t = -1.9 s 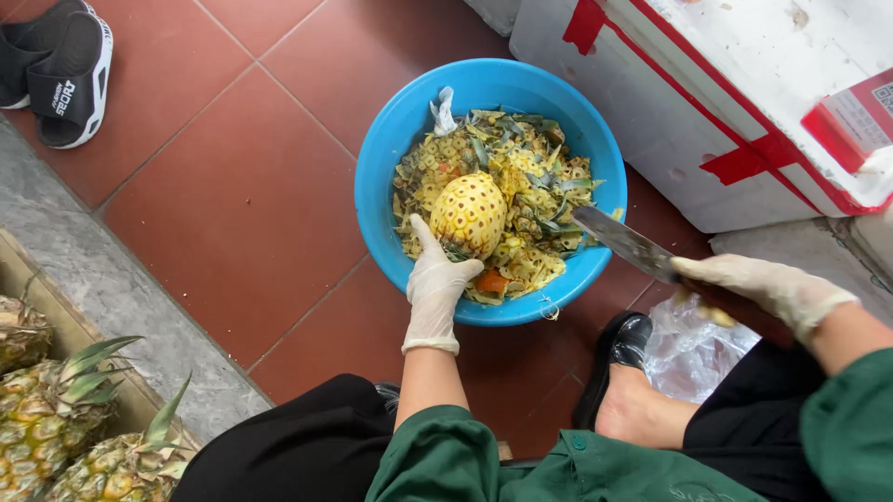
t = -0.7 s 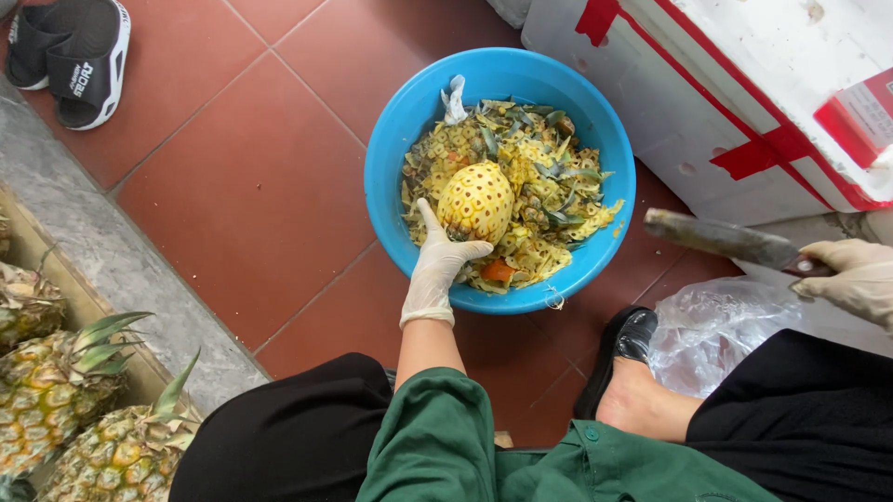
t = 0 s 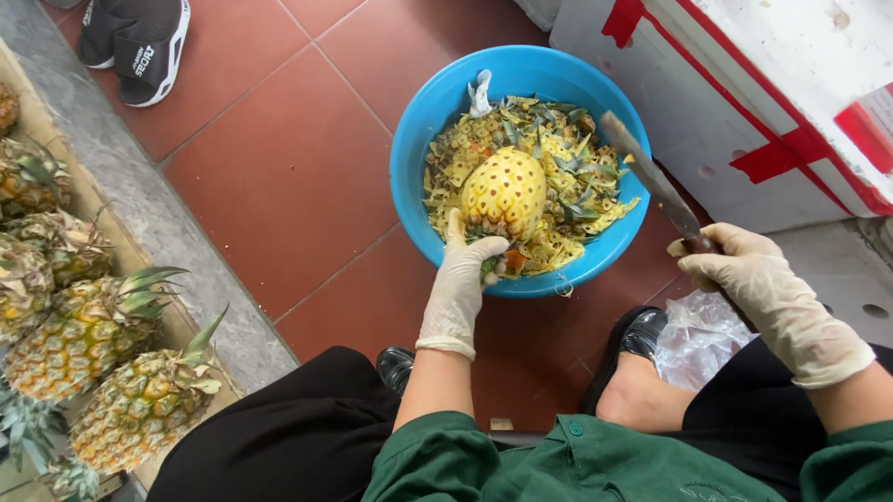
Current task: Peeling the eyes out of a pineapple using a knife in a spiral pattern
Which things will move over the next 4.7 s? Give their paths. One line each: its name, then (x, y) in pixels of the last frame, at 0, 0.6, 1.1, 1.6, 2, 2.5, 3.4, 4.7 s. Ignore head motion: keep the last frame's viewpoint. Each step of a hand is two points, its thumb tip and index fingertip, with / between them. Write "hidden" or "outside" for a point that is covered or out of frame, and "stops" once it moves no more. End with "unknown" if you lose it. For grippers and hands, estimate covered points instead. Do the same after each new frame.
peeled yellow pineapple: (504, 195) (545, 212) (544, 218) (534, 192) (519, 132) (485, 118) (476, 125) (504, 142)
knife with dark blade and wooden handle: (681, 218) (596, 264) (585, 191) (576, 91) (573, 136) (549, 153) (532, 152) (568, 125)
left hand: (504, 242)/(454, 209) (555, 254)/(504, 233) (563, 251)/(505, 231) (541, 226)/(517, 207) (534, 172)/(485, 168) (515, 159)/(458, 161) (504, 176)/(440, 168) (513, 196)/(466, 171)
right hand: (684, 266)/(676, 247) (587, 283)/(616, 277) (584, 198)/(607, 224) (586, 102)/(619, 128) (570, 160)/(602, 163) (544, 177)/(586, 170) (524, 168)/(561, 171) (550, 108)/(562, 153)

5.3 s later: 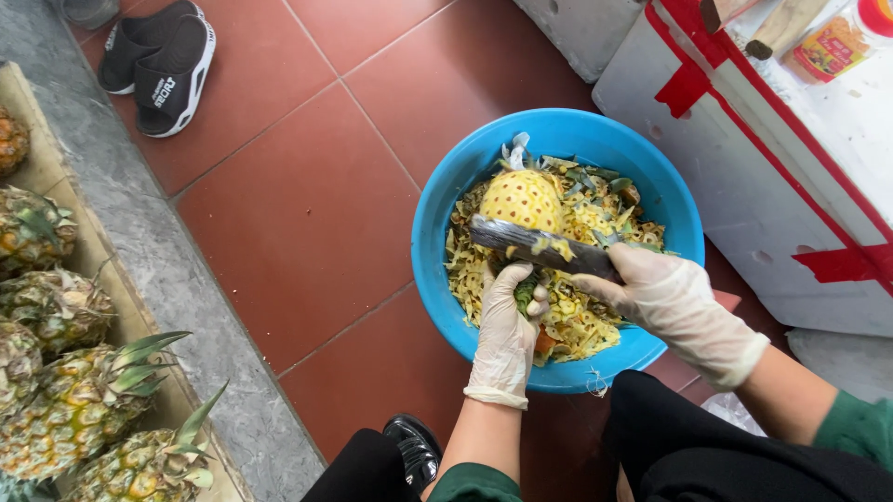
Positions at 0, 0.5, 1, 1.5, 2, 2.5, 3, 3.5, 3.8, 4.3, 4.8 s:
peeled yellow pineapple: (520, 212) (522, 210) (538, 216) (539, 216) (537, 214) (552, 224) (528, 214) (542, 217) (546, 225) (535, 216) (535, 217)
knife with dark blade and wooden handle: (586, 259) (597, 262) (605, 227) (587, 216) (583, 216) (594, 183) (602, 258) (604, 230) (596, 202) (600, 243) (607, 237)
left hand: (531, 268)/(507, 250) (533, 269)/(507, 236) (548, 274)/(515, 238) (549, 275)/(503, 245) (548, 276)/(496, 242) (558, 287)/(508, 243) (528, 273)/(512, 256) (544, 277)/(506, 248) (549, 281)/(508, 253) (537, 274)/(510, 250) (539, 276)/(502, 254)
right hand: (575, 282)/(617, 285) (592, 288)/(635, 288) (612, 250)/(636, 271) (578, 234)/(618, 245) (572, 227)/(613, 241) (596, 190)/(618, 224) (600, 282)/(638, 287) (606, 246)/(626, 266) (595, 222)/(620, 248) (589, 259)/(627, 273) (602, 247)/(631, 268)

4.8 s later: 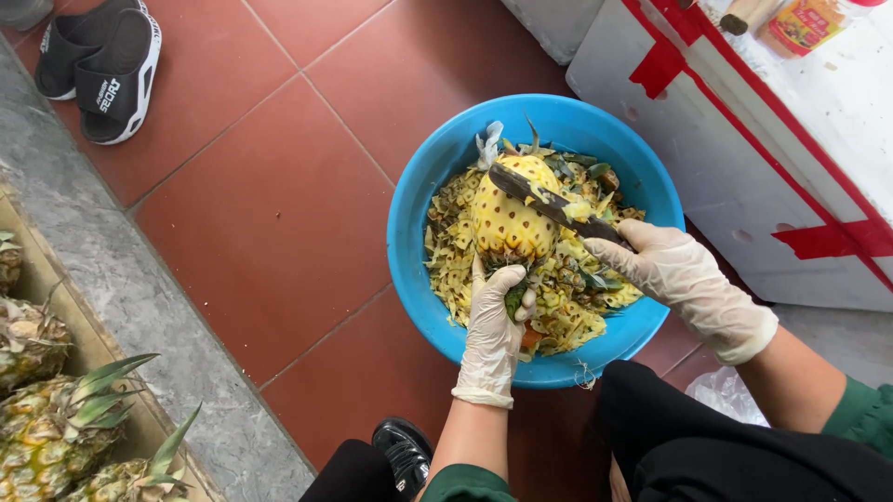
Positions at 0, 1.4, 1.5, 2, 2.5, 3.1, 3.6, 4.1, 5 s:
peeled yellow pineapple: (515, 209) (533, 222) (521, 218) (511, 207) (528, 209) (499, 203) (522, 205) stops
knife with dark blade and wooden handle: (589, 226) (618, 207) (596, 229) (577, 235) (596, 216) (578, 257) (585, 189) (578, 209) (607, 226)
left hand: (521, 271)/(483, 248) (530, 283)/(512, 256) (516, 276)/(519, 275) (510, 268)/(520, 269) (520, 270)/(529, 270) (495, 261)/(513, 261) (517, 265)/(535, 267) (522, 268)/(532, 274) (519, 270)/(530, 279)
right hand: (584, 237)/(614, 256) (600, 199)/(614, 243) (602, 248)/(596, 251) (570, 261)/(606, 257) (606, 240)/(596, 248) (569, 284)/(617, 280) (581, 209)/(603, 238) (572, 230)/(598, 247) (612, 246)/(646, 259)

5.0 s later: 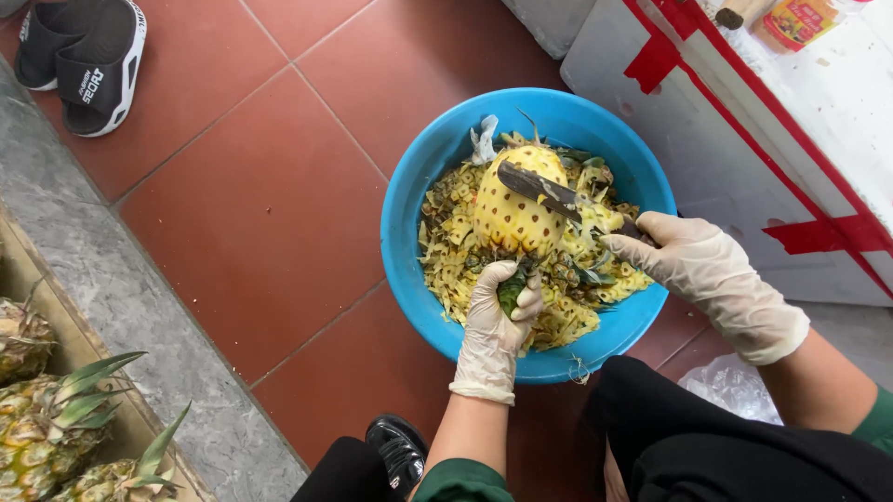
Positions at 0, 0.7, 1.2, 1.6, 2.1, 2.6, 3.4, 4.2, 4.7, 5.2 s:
peeled yellow pineapple: (522, 202) (539, 219) (514, 203) (507, 201) (509, 197) (520, 197) (518, 203) (524, 214) (540, 221) (505, 211)
knife with dark blade and wooden handle: (603, 219) (587, 175) (596, 244) (588, 259) (586, 243) (581, 206) (589, 221) (588, 203) (599, 193) (588, 239)
left hand: (514, 263)/(526, 272) (527, 285)/(515, 272) (499, 264)/(521, 276) (494, 262)/(517, 259) (504, 261)/(523, 260) (511, 262)/(530, 262) (505, 270)/(522, 280) (508, 283)/(531, 275) (519, 280)/(534, 293) (490, 274)/(506, 286)
right hand: (607, 239)/(641, 252) (592, 188)/(614, 220) (602, 272)/(605, 261) (585, 285)/(630, 278) (575, 255)/(621, 271) (595, 227)/(608, 249) (591, 242)/(623, 255) (593, 219)/(621, 242) (567, 160)/(582, 221) (591, 257)/(611, 268)

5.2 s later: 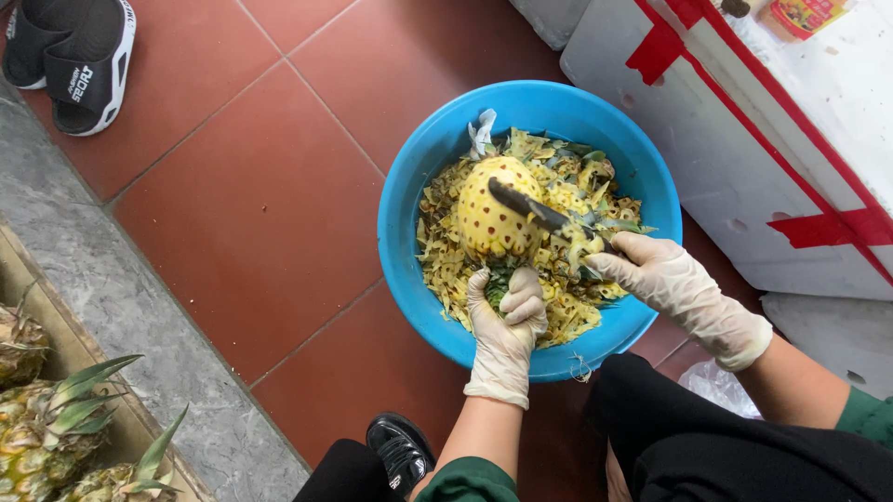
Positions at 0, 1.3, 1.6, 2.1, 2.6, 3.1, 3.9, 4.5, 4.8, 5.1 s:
peeled yellow pineapple: (501, 208) (530, 208) (501, 199) (514, 199) (538, 207) (519, 199) (501, 203) (497, 208) (528, 215) (520, 212)
knife with dark blade and wooden handle: (586, 236) (607, 183) (591, 255) (572, 208) (577, 168) (596, 223) (555, 195) (544, 201) (567, 180) (579, 194)
left hand: (487, 272)/(503, 284) (513, 280)/(539, 275) (490, 268)/(510, 275) (501, 271)/(521, 287) (522, 277)/(538, 292) (503, 272)/(524, 293) (492, 274)/(507, 290) (494, 272)/(511, 289) (512, 276)/(528, 294) (501, 276)/(518, 293)
right hand: (590, 254)/(609, 264) (616, 179)/(611, 226) (592, 277)/(621, 277) (571, 226)/(598, 248) (578, 179)/(592, 216) (603, 251)/(629, 255) (552, 206)/(588, 228) (544, 202)/(567, 234) (567, 186)/(587, 224) (585, 204)/(607, 233)

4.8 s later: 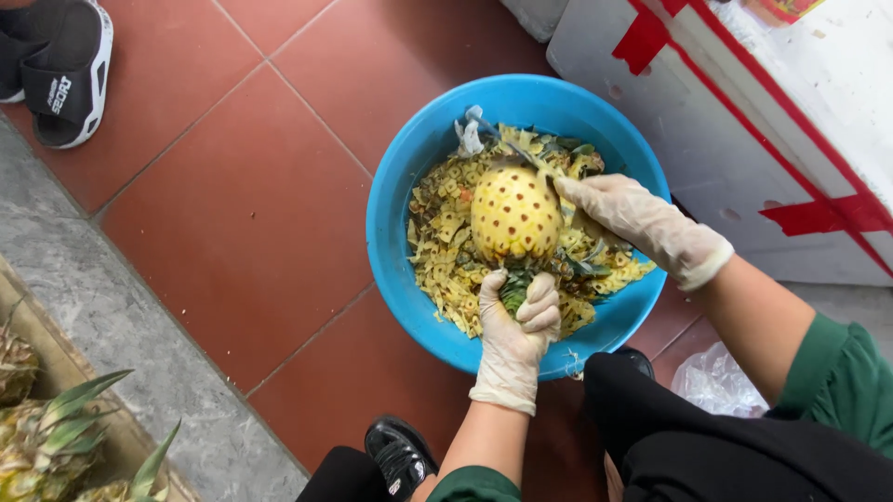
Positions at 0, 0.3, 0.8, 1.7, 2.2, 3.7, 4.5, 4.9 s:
peeled yellow pineapple: (516, 215) (508, 213) (518, 204) (525, 205) (498, 196) (509, 198) (503, 200) (500, 194)
knife with dark blade and wooden handle: (555, 179) (568, 192) (627, 171) (597, 171) (576, 256) (574, 221) (574, 214) (555, 203)
left hand: (503, 277)/(519, 295) (491, 278)/(509, 294) (509, 272)/(535, 275) (518, 267)/(544, 270) (446, 232)/(480, 220) (529, 268)/(450, 220) (520, 268)/(440, 221) (517, 270)/(439, 219)
right hand: (555, 184)/(576, 222) (574, 202)/(597, 231) (632, 163)/(621, 233) (593, 169)/(601, 218) (578, 285)/(613, 277) (575, 244)/(606, 250) (582, 239)/(598, 247) (552, 229)/(596, 226)

